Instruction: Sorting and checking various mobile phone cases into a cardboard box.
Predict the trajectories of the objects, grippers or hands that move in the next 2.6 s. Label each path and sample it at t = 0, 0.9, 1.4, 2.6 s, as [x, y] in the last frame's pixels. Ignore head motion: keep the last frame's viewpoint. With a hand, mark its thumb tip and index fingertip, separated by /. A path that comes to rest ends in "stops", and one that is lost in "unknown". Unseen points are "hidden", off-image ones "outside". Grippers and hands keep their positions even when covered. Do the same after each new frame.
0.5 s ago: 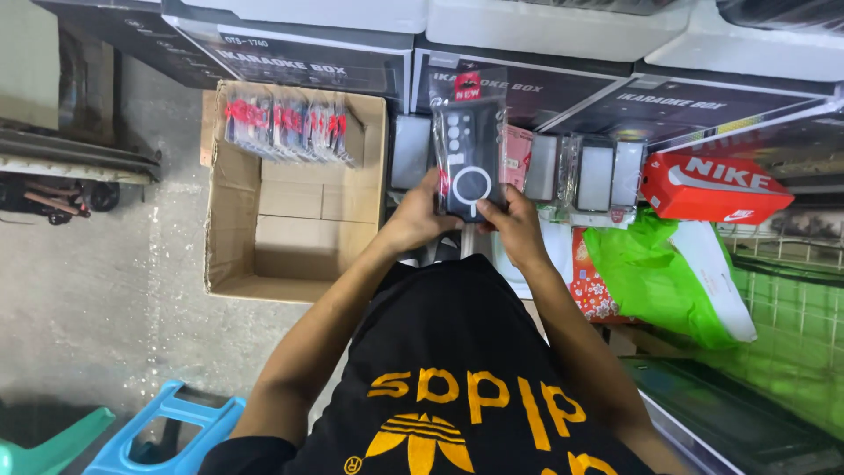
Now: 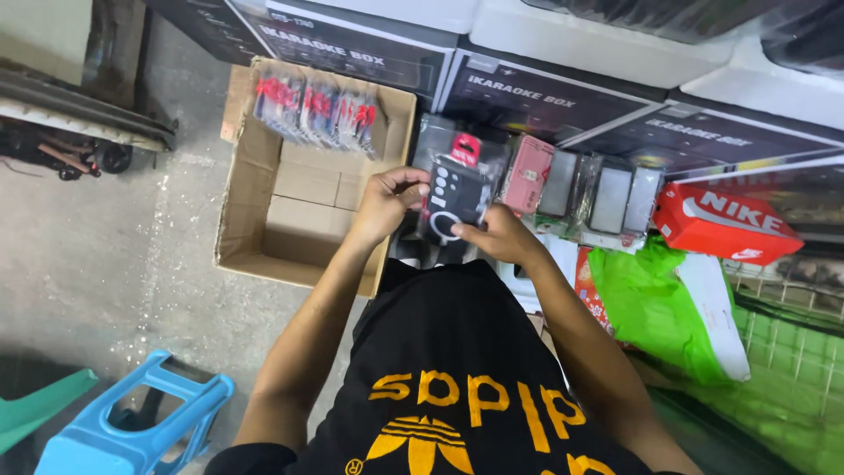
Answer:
packaged black phone case with white ring: [456, 198] [387, 107] [391, 109] [390, 124]
left hand: [425, 187]/[430, 180] [372, 153]/[383, 140] [361, 143]/[380, 133] [330, 154]/[369, 142]
right hand: [455, 228]/[452, 213] [373, 119]/[388, 112] [379, 130]/[397, 104] [395, 125]/[392, 126]

